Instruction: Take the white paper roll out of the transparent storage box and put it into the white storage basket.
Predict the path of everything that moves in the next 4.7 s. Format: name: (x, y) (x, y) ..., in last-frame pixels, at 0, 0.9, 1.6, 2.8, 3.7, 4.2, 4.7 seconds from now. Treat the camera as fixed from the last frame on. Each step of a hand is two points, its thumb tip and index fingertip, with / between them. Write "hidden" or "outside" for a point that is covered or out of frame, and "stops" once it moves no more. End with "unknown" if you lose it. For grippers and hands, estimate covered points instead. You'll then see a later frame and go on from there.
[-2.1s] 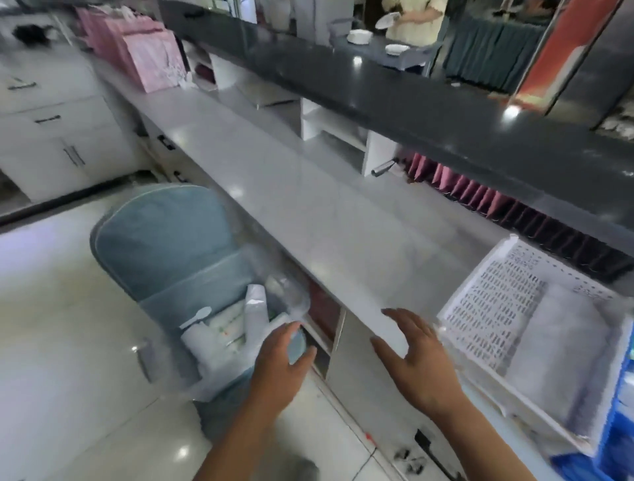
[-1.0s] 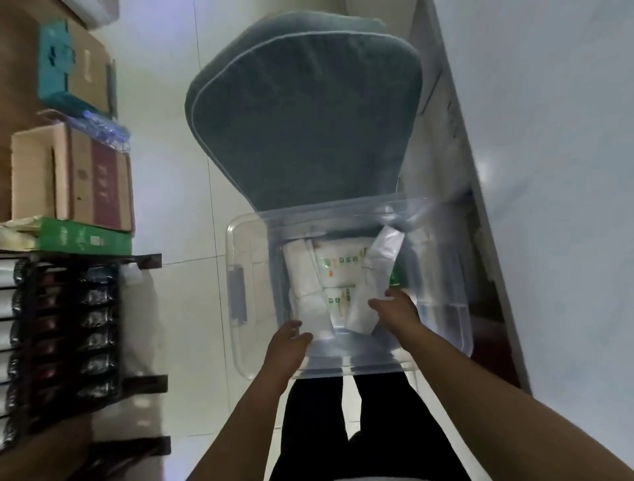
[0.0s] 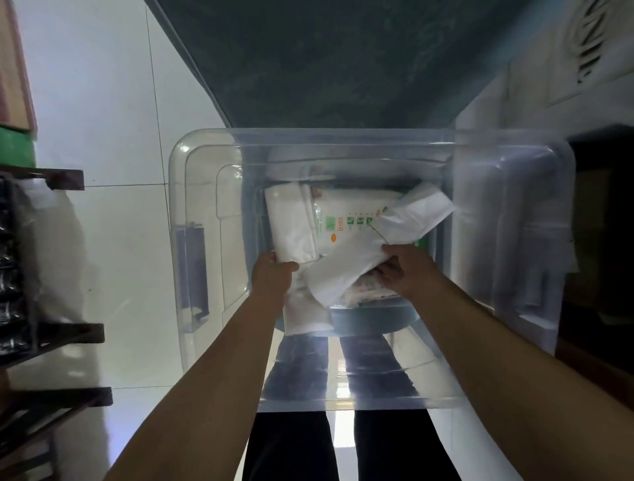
shiny white roll with rubber band: (376, 244) (510, 333) hidden outside stops
right hand: (376, 251)/(380, 247) (483, 377)/(513, 353) unknown

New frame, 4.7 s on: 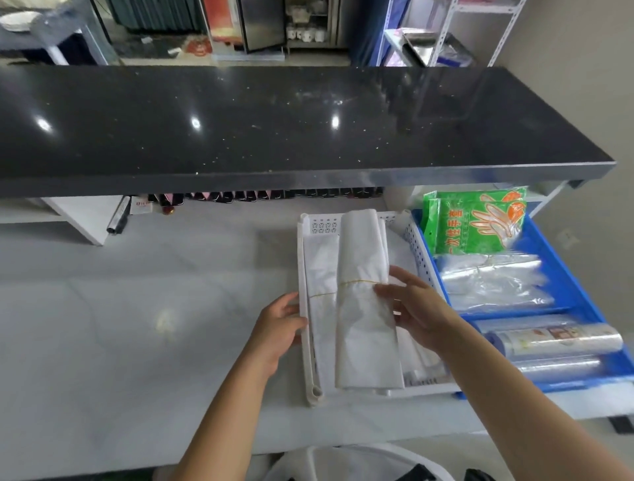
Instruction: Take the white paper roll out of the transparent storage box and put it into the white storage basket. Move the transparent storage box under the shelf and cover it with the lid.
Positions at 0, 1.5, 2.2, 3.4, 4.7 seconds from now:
larger white roll with rubber band: (366, 300) (332, 303) (350, 312) hidden hidden
left hand: (306, 324)/(313, 294) (307, 322)/(305, 297) (325, 363)/(295, 325) outside outside
right hand: (372, 292)/(371, 272) (325, 333)/(346, 284) (381, 358)/(375, 318) outside outside

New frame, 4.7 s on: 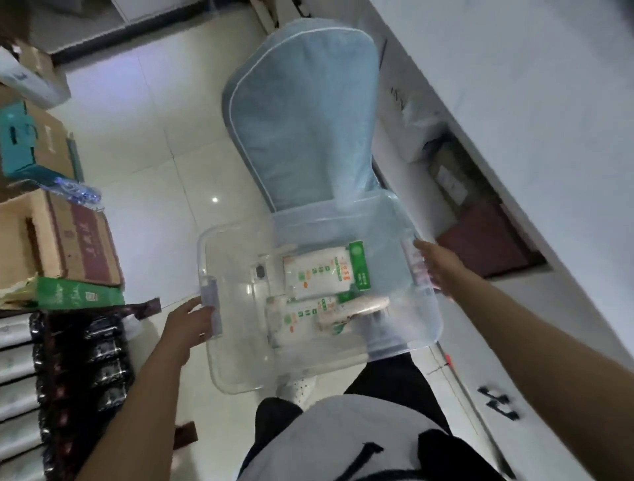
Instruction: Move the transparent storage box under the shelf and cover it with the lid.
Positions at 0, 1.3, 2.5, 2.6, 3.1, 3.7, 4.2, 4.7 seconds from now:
transparent storage box: (319, 293) outside outside outside outside outside outside outside
left hand: (213, 313)/(208, 302) outside outside outside outside outside outside outside
right hand: (409, 244)/(413, 258) outside unknown

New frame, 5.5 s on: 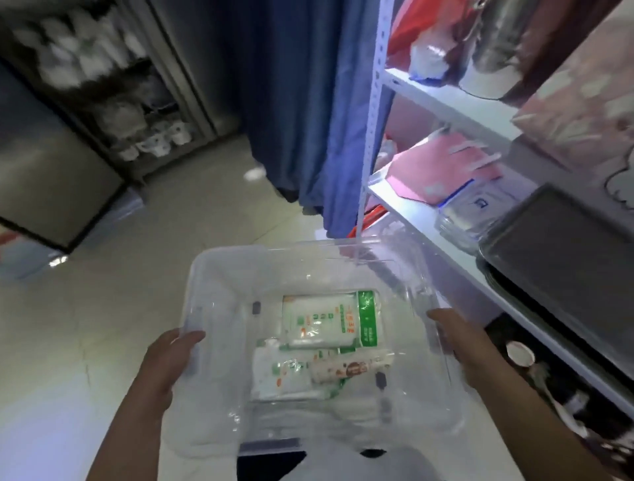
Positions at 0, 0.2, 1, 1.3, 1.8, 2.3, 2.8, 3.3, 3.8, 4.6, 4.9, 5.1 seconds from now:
transparent storage box: (315, 347) (321, 311) (356, 322) (361, 318) (353, 323) stops
transparent box lid: hidden (421, 257) (421, 257) (421, 257) (421, 257) (416, 269) (372, 294) (352, 300) (346, 327) (349, 319) (352, 315) (353, 314)
left hand: (203, 341)/(195, 345) (244, 277)/(237, 279) (328, 279)/(325, 279) (340, 272)/(333, 271) (372, 269)/(380, 260) (389, 275)/(396, 270) (355, 277)/(359, 279) (354, 272)/(359, 262) (344, 274)/(349, 259) (315, 282)/(323, 270) (320, 278)/(328, 269) (321, 277)/(329, 268)
right hand: (428, 312)/(428, 318) (415, 322)/(413, 327) (399, 372)/(395, 373) (409, 356)/(403, 362) (397, 348)/(415, 350) (394, 346)/(415, 346) (397, 345)/(423, 357) (406, 339)/(414, 336) (409, 346)/(416, 350) (379, 363)/(393, 361) (381, 361)/(396, 360) (382, 362)/(398, 362)

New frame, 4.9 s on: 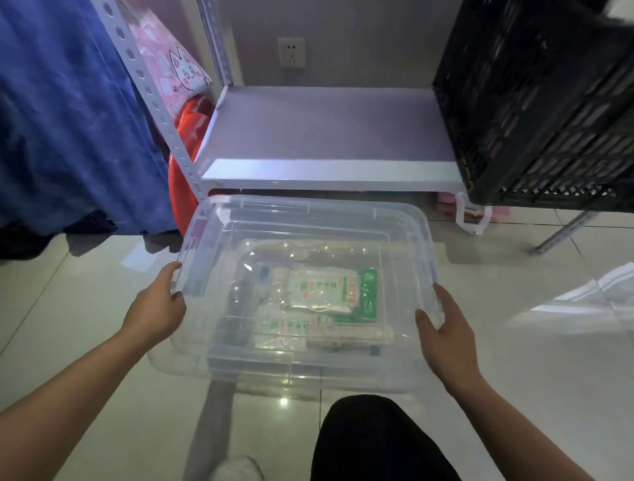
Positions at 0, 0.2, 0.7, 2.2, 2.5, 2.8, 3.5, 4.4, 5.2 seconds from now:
transparent storage box: (302, 303) (302, 303) (302, 303) (302, 303) (302, 303) (302, 303) (302, 303) (328, 302) (343, 251)
transparent box lid: (305, 283) (306, 275) (299, 279) (325, 286) (325, 286) (325, 286) (325, 286) (328, 283) (362, 176)
left hand: (177, 294)/(180, 265) (176, 288)/(179, 259) (186, 285)/(187, 259) (217, 273)/(208, 268) (303, 279)/(293, 238) (348, 313)/(332, 265) (353, 311)/(335, 265) (196, 344)/(207, 329) (63, 213)/(119, 191)
right hand: (421, 311)/(435, 284) (426, 308)/(443, 279) (422, 310)/(420, 279) (303, 324)/(300, 260) (302, 320)/(304, 261) (406, 274)/(437, 240) (434, 279)/(449, 269) (458, 342)/(450, 327) (599, 257)/(570, 229)

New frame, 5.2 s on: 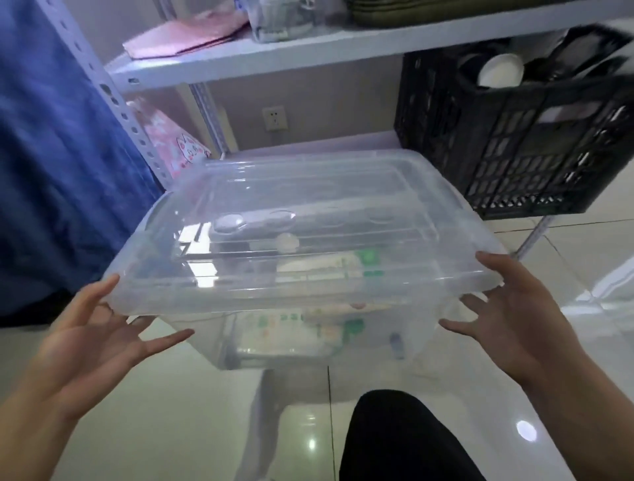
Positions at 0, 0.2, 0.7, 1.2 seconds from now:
transparent storage box: (307, 278) (307, 222) (311, 203) (307, 169)
transparent box lid: (307, 226) (304, 160) (306, 159) (300, 103)
left hand: (121, 276)/(152, 257) (118, 225)/(154, 211) (210, 255)/(185, 210) (217, 152)/(215, 128)
right hand: (474, 259)/(461, 241) (478, 199)/(470, 185) (414, 234)/(454, 173) (391, 132)/(388, 110)

